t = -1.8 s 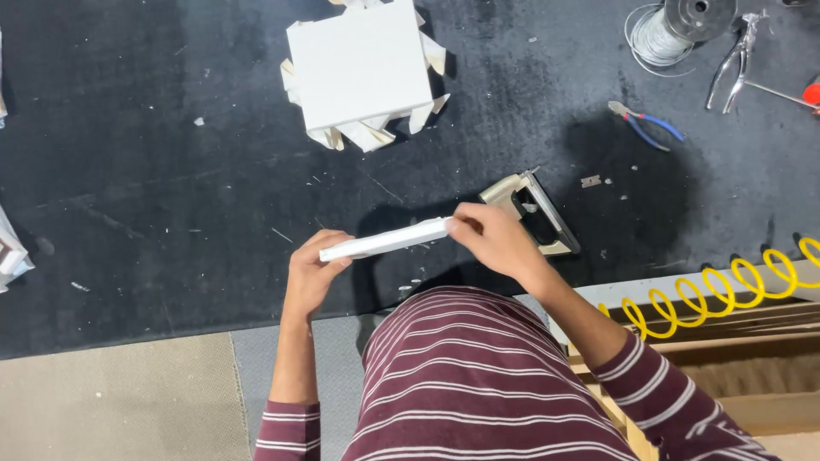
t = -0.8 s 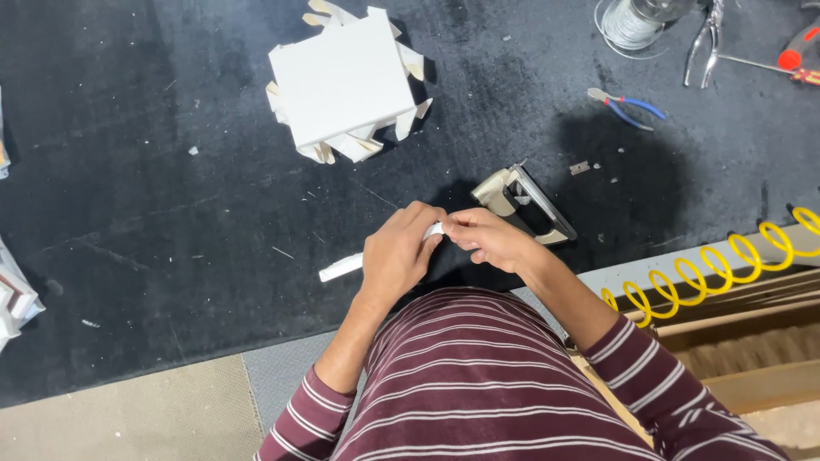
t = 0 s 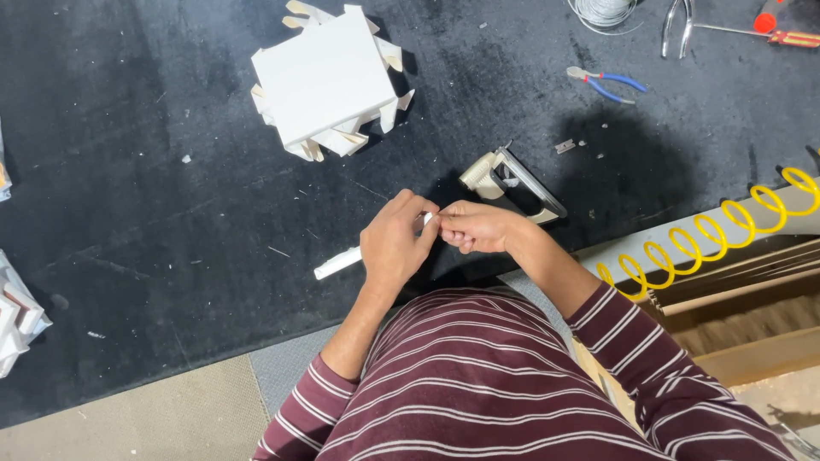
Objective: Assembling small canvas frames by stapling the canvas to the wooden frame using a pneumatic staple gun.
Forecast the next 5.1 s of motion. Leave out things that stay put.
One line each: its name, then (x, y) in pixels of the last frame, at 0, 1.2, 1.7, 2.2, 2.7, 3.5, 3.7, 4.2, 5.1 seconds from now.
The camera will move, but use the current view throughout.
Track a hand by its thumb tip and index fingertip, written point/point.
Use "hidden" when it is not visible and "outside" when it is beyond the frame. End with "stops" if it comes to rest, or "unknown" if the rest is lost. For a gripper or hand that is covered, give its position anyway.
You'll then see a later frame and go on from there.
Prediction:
small white canvas frame: (372, 248) (373, 246) (371, 248) (370, 249) (369, 247) (405, 223) (397, 230) (391, 238) (384, 241)
pneumatic staple gun: (514, 187) (514, 234) (505, 233) (501, 233) (500, 233) (533, 181) (522, 179) stops
left hand: (438, 218)/(434, 218) (436, 224)/(434, 212) (437, 222)/(440, 211) (437, 221)/(440, 212) (437, 219)/(437, 212) (347, 240)/(356, 226) (336, 246)/(350, 234) (312, 249)/(341, 242) (417, 223)/(424, 209)
right hand: (431, 221)/(448, 235) (530, 198)/(528, 244) (513, 199)/(514, 241) (511, 197)/(514, 237) (509, 202)/(499, 240) (508, 196)/(528, 168) (500, 198)/(521, 167) (488, 192)/(498, 177) (456, 217)/(457, 230)

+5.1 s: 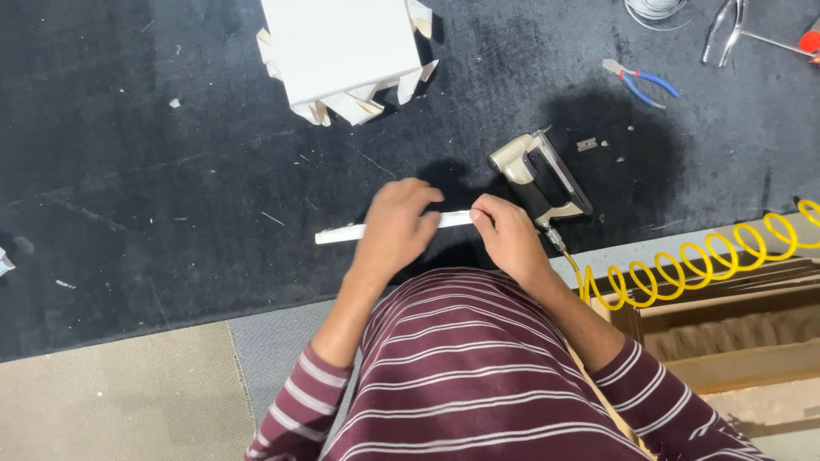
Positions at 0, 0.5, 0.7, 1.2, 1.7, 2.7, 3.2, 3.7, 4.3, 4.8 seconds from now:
small white canvas frame: (395, 227) (390, 229) (391, 231) (390, 227) (420, 242) (401, 222) (411, 241) stops
pneumatic staple gun: (541, 177) (541, 177) (541, 177) (541, 177) (541, 177) (541, 177) (539, 174) (538, 178) (507, 192) (497, 192)
left hand: (434, 214)/(444, 200) (469, 214)/(471, 214) (468, 214)/(472, 215) (475, 213)/(479, 216) (460, 186)/(466, 197) (420, 159)/(433, 162) (415, 177)/(431, 174) (451, 174)/(462, 186) (443, 179)/(450, 177) (443, 183)/(450, 178)
right hand: (474, 211)/(472, 224) (471, 216)/(477, 222) (466, 222)/(469, 223) (470, 231)/(467, 215) (459, 197)/(453, 187) (448, 176)/(439, 156) (509, 188)/(534, 150) (519, 189)/(535, 164) (503, 191)/(529, 225) (491, 193)/(525, 218)

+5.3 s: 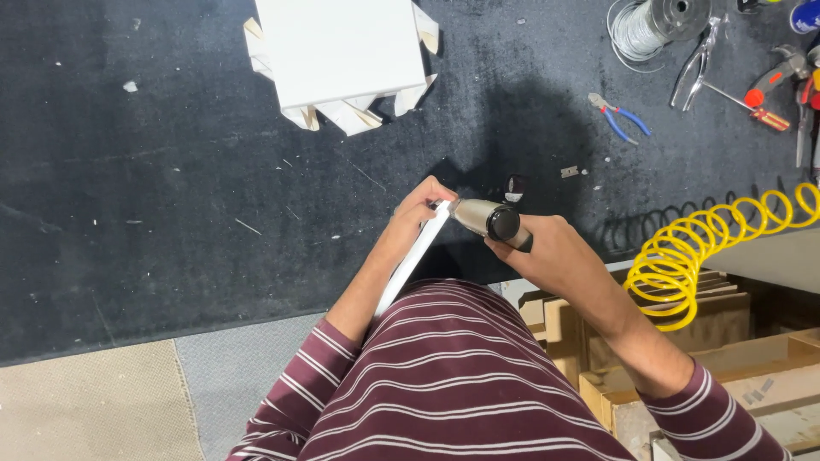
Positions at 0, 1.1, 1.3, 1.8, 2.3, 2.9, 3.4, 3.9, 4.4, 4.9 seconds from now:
small white canvas frame: (411, 260) (386, 243) (386, 244) (410, 228) (408, 230) (414, 210) (400, 218) (398, 221) (406, 228) (410, 225)
pneumatic staple gun: (497, 227) (540, 203) (537, 205) (567, 214) (567, 214) (567, 214) (567, 214) (567, 214) (542, 205) (534, 209)
left hand: (435, 210)/(450, 203) (398, 178)/(402, 188) (389, 178)/(386, 199) (318, 217)/(358, 219) (339, 234)/(367, 229) (413, 203)/(434, 181) (487, 206)/(490, 203) (486, 210)/(482, 211) (479, 212)/(479, 216) (476, 219)/(477, 201)
right hand: (489, 236)/(520, 255) (514, 213)/(538, 182) (504, 210)/(533, 180) (499, 186)/(479, 177) (470, 220)/(468, 208) (465, 201)/(470, 182) (460, 200)/(459, 191) (459, 207)/(461, 205) (490, 216)/(515, 189) (530, 216)/(531, 202)

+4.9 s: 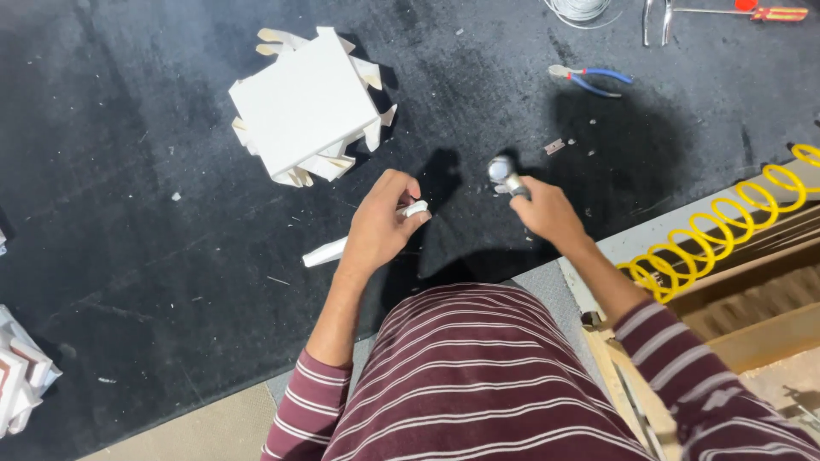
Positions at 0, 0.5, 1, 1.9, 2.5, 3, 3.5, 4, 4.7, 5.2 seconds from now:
small white canvas frame: (363, 238) (365, 234) (358, 230) (359, 229) (361, 226) (361, 222) (361, 221) (362, 228) (385, 246) (366, 253)
pneumatic staple gun: (519, 192) (502, 220) (496, 225) (500, 226) (497, 229) (496, 232) (496, 231) (504, 203) (533, 183) (533, 183)
left hand: (425, 217)/(416, 200) (424, 215)/(422, 206) (422, 212)/(431, 203) (427, 210)/(431, 205) (423, 216)/(431, 204) (425, 217)/(432, 202) (425, 213)/(432, 201) (417, 205)/(397, 214) (285, 283)/(314, 280) (282, 281)/(317, 273)
right hand: (514, 200)/(514, 186) (509, 183)/(495, 223) (502, 185)/(491, 217) (507, 186)/(488, 227) (507, 187)/(489, 230) (511, 192)/(484, 233) (509, 189)/(484, 232) (500, 179)/(498, 217) (446, 211)/(437, 190) (423, 211)/(406, 189)

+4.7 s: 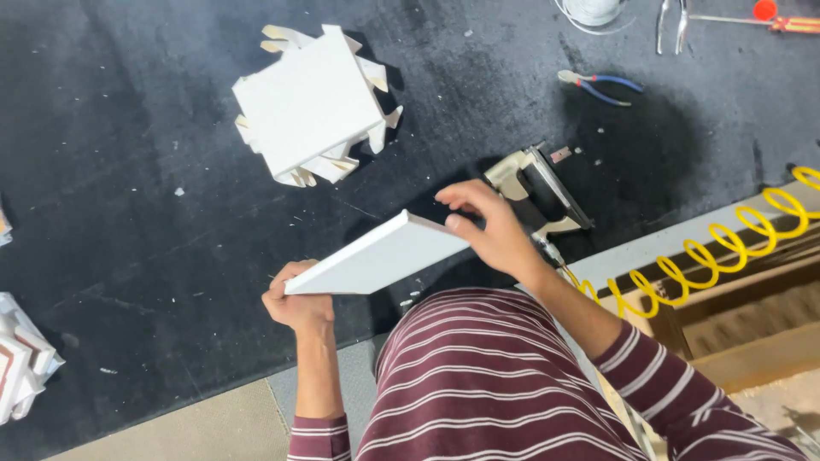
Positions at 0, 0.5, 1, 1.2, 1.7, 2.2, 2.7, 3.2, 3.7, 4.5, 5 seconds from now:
small white canvas frame: (382, 256) (381, 252) (428, 220) (428, 237) (364, 271) (133, 324) outside outside outside (32, 334) (32, 334)
left hand: (281, 285)/(311, 282) (278, 284)/(314, 276) (323, 292)/(360, 252) (311, 274)/(338, 251) (309, 355)/(323, 336) (137, 422)/(152, 389) outside/(3, 399) (10, 387)/(14, 387) (14, 384)/(23, 385) (178, 330)/(191, 325) (227, 306)/(247, 303)
right hand: (446, 219)/(438, 196) (422, 219)/(406, 196) (485, 176)/(484, 160) (488, 185)/(476, 168) (382, 214)/(387, 227) (161, 232)/(174, 226) (358, 205)/(358, 204) (385, 199)/(384, 208) (299, 250)/(306, 246) (391, 111)/(394, 108) (363, 137)/(364, 129)

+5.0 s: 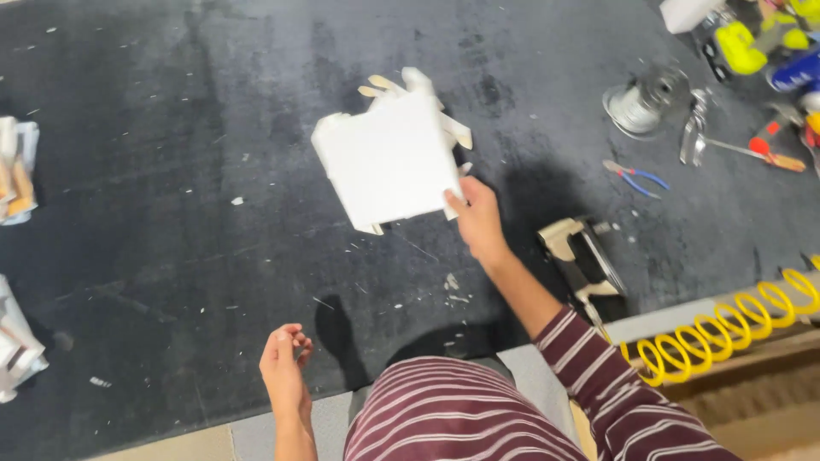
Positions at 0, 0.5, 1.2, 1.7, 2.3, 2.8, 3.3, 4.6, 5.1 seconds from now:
small white canvas frame with loose corner flaps: (391, 160) (369, 321) (375, 306) (375, 304) (371, 303) (370, 297) (375, 312) stops
small razor blade: (601, 228) (601, 228) (611, 226) (618, 225) (546, 305) (447, 351) (437, 376) (433, 371) (429, 372)
left hand: (283, 332)/(302, 330) (345, 360)/(333, 345) (402, 361)/(393, 337) (409, 357)/(394, 335) (434, 338)/(435, 313) (433, 345)/(441, 340) (434, 373)/(440, 372) (432, 369)/(430, 367) (431, 365)/(431, 363)
right hand: (446, 191)/(445, 185) (429, 352)/(422, 345) (612, 233)/(613, 211) (623, 232)/(628, 238) (544, 308)/(546, 314) (450, 356)/(454, 351) (437, 382)/(445, 375) (431, 374)/(437, 369) (427, 372)/(432, 368)

